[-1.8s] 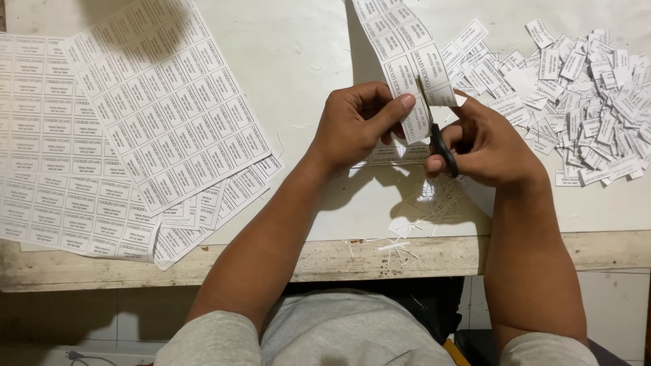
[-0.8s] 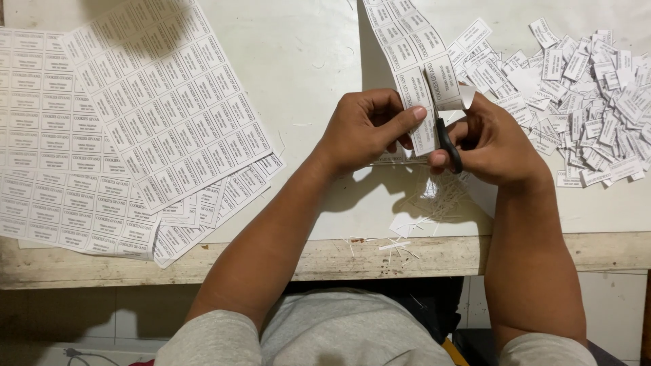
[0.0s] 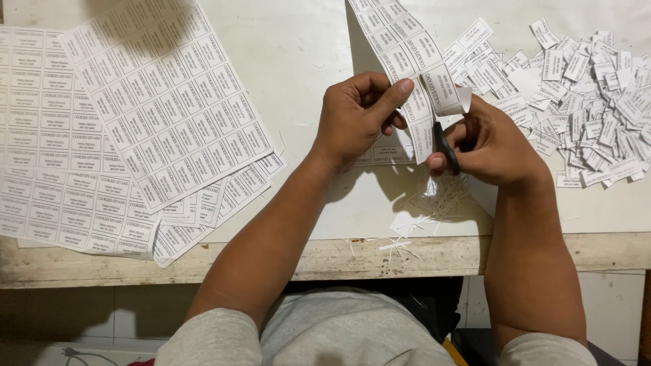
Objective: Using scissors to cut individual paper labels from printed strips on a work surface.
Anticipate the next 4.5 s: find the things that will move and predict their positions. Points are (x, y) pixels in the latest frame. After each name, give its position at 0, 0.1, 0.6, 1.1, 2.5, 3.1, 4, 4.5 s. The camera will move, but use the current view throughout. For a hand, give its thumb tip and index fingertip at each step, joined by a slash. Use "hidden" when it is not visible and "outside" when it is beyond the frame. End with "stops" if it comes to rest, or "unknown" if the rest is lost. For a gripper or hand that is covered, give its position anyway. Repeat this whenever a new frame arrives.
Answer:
printed label strip: (402, 73) (403, 75) (411, 82) (400, 84) (412, 99) (404, 90) (411, 95) (406, 95)
printed label strip: (429, 61) (430, 61) (434, 67) (426, 74) (441, 86) (435, 84) stops
left hand: (410, 87)/(402, 103) (413, 90)/(405, 101) (417, 100)/(404, 113) (399, 81)/(390, 97) (418, 101)/(408, 113) (408, 90)/(397, 107) (416, 104)/(412, 110) (411, 98)/(399, 113)

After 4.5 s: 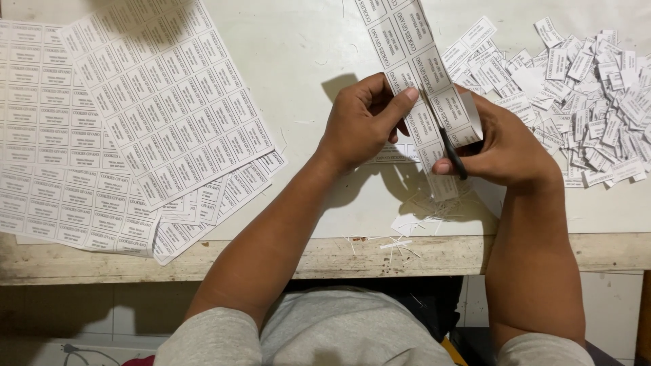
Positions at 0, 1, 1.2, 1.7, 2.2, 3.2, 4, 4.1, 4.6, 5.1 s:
printed label strip: (410, 94) (411, 100) (414, 100) (417, 102) (421, 110) (422, 125) (425, 134) (424, 134) (427, 142) (432, 147)
printed label strip: (438, 83) (439, 88) (442, 92) (444, 94) (448, 100) (457, 115) (458, 124) (458, 124) (460, 128) (469, 128)
left hand: (414, 96)/(402, 112) (410, 89)/(401, 104) (414, 95)/(412, 100) (419, 101)/(421, 100) (428, 113)/(431, 107) (422, 103)/(429, 103) (417, 99)/(422, 102) (418, 100)/(421, 104) (419, 102)/(419, 108) (427, 109)/(426, 112)
right hand: (436, 169)/(424, 99) (436, 171)/(425, 111) (437, 170)/(425, 102) (439, 169)/(428, 109) (439, 168)/(431, 104) (437, 166)/(432, 84) stops

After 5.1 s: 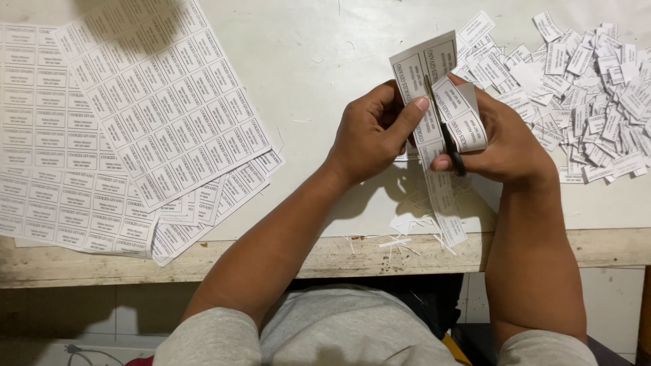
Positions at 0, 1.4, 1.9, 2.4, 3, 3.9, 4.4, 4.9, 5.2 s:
black-handled scissors: (441, 121) (486, 127) (519, 63) (618, 53) (593, 43) (486, 66) (421, 108) stops
printed label strip: (429, 144) (390, 140) (383, 147) (489, 90) (438, 64) (358, 78) (325, 68) (331, 72) (329, 73)
printed label strip: (465, 126) (402, 79) stops
left hand: (424, 107)/(423, 109) (415, 101)/(408, 85) (425, 114)/(437, 114) (422, 131)/(422, 130) (301, 32)/(273, 25) (410, 81)/(412, 82) (389, 67)/(392, 77) (406, 76)/(404, 85) (403, 75)/(404, 83)
right hand: (437, 164)/(434, 80) (489, 170)/(476, 84) (466, 107)/(486, 51) (571, 43)/(644, 12) (530, 49)/(576, 36) (430, 106)/(460, 82) (402, 152)/(402, 121) (402, 148)/(401, 109) (404, 147)/(409, 119)

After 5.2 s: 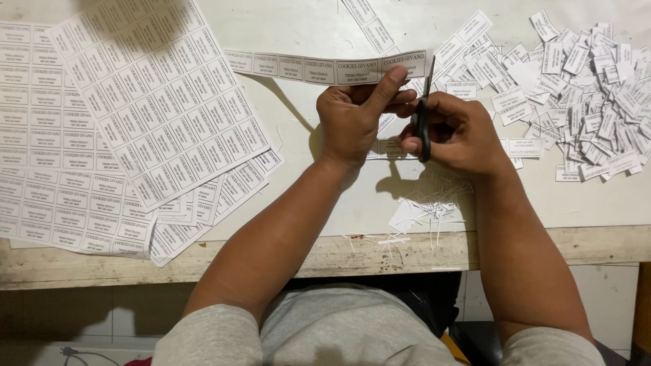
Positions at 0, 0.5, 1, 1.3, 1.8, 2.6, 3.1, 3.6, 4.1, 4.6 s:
black-handled scissors: (424, 104) (424, 103) (432, 93) (422, 104) (479, 64) (447, 90) (428, 101) (500, 66) (425, 102) (413, 114)
printed label strip: (329, 71) (328, 72) (329, 72) (326, 70) (373, 76) (337, 56) (335, 69) (353, 85) (344, 75) (359, 78)
left hand: (403, 74)/(404, 81) (399, 72)/(401, 80) (402, 75)/(405, 82) (393, 70)/(398, 76) (404, 80)/(422, 78) (374, 66)/(370, 59) (370, 70)/(370, 66) (397, 89)/(392, 93) (377, 68)/(381, 76) (397, 81)/(395, 84)
right hand: (404, 146)/(408, 118) (404, 146)/(408, 119) (408, 134)/(412, 111) (403, 147)/(405, 120) (434, 104)/(452, 72) (420, 134)/(425, 107) (406, 144)/(410, 118) (450, 97)/(461, 81) (402, 147)/(408, 119) (399, 162)/(396, 131)

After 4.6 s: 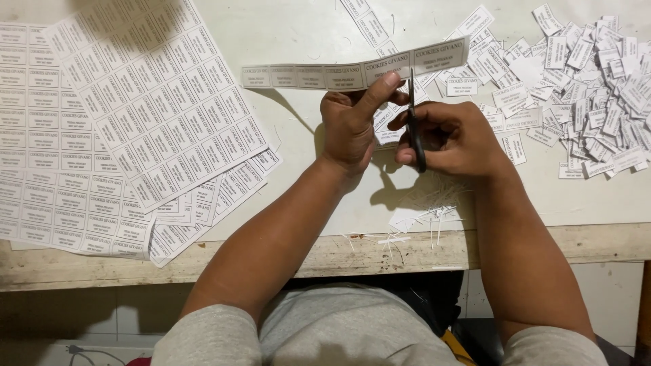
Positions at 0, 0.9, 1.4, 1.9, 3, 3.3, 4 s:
black-handled scissors: (412, 112) (449, 95) (490, 80) (445, 84) (531, 67) outside outside
printed label strip: (356, 76) (341, 62) (346, 67) (337, 53) (401, 81) (545, 33) (598, 33)
printed label strip: (398, 61) (398, 61) (398, 61) (398, 61) (384, 63) (366, 58) (289, 62)
printed label strip: (392, 138) (392, 138) (392, 138) (392, 138) (392, 138) (465, 142) (381, 126)
printed label strip: (424, 77) (424, 77) (424, 77) (424, 77) (424, 77) (426, 68) (356, 66)
left hand: (395, 79)/(393, 81) (374, 64)/(371, 60) (383, 68)/(383, 68) (359, 59)/(359, 42) (451, 100)/(440, 92) (401, 149)/(404, 110) (351, 139)/(350, 122)
right hand: (398, 161)/(395, 129) (424, 143)/(422, 112) (464, 110)/(501, 118) (430, 115)/(456, 78) (465, 79)/(515, 58) (628, 52)/outside outside

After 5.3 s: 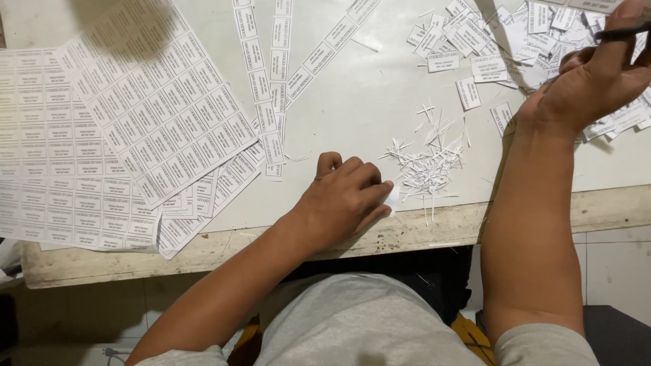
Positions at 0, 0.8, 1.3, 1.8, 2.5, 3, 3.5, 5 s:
black-handled scissors: (631, 30) (629, 31) (630, 30) (632, 29) (646, 33) (650, 32) outside outside
printed label strip: (590, 4) (583, 4) (576, 3) outside outside outside outside outside
small paper label: (392, 198) (413, 116) (390, 97) (410, 79) (410, 79) (406, 70) (403, 40) (414, 69)
small paper label: (468, 94) (468, 94) (468, 94) (468, 94) (468, 94) (436, 94) (416, 94) (414, 94)
pile of thin paper trimmings: (425, 169) (425, 169) (425, 169) (425, 169) (443, 172) (436, 179) stops
left hand: (385, 206)/(381, 196) (396, 119)/(403, 116) (359, 109)/(386, 98) (389, 115)/(404, 74) (461, 196)/(473, 140) (444, 151)/(445, 100) (418, 111)/(391, 99) (415, 105)/(399, 64)
right hand: (632, 6)/(640, 9) (629, 7)/(636, 10) (626, 7)/(636, 10) (632, 6)/(636, 10) (641, 15)/outside (646, 9)/outside (648, 11)/outside outside

